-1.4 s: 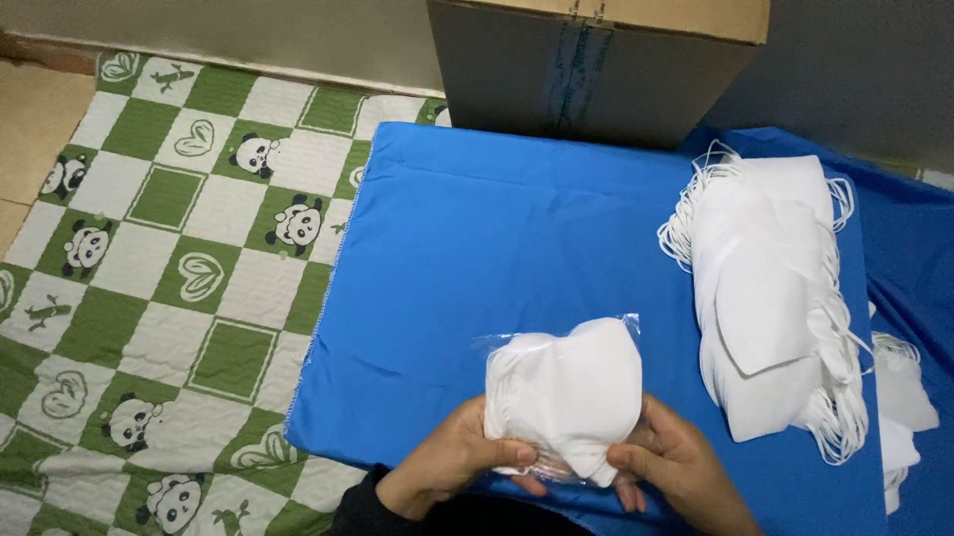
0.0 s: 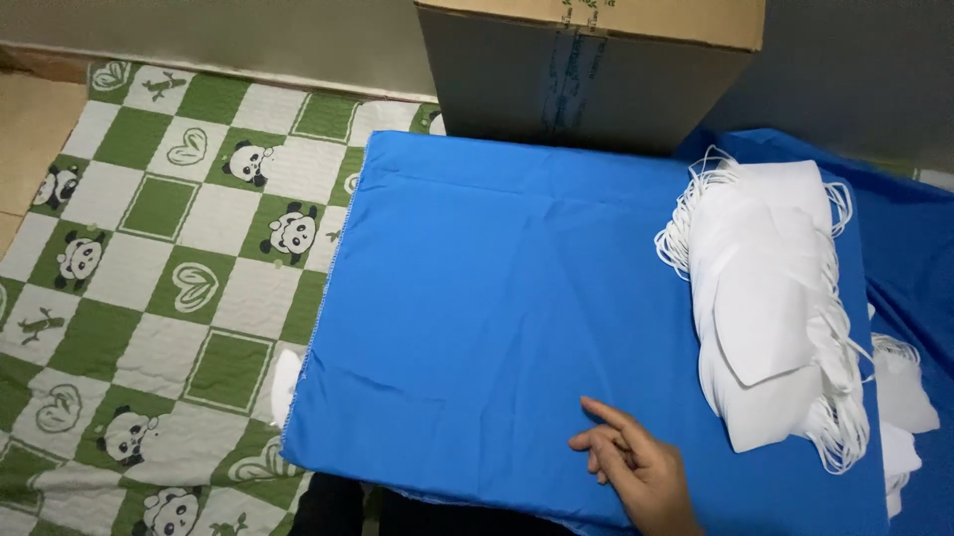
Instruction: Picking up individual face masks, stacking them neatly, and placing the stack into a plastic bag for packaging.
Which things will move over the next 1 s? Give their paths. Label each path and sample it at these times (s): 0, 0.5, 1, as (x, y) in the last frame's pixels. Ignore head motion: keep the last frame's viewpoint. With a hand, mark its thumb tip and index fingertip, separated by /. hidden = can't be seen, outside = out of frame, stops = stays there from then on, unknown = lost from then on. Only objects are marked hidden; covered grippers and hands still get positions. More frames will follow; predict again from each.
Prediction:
left hand: (337, 504)/(305, 485) (267, 490)/(227, 476) (493, 394)/(494, 357)
right hand: (595, 442)/(587, 404) (789, 437)/(804, 411) (711, 358)/(768, 320)

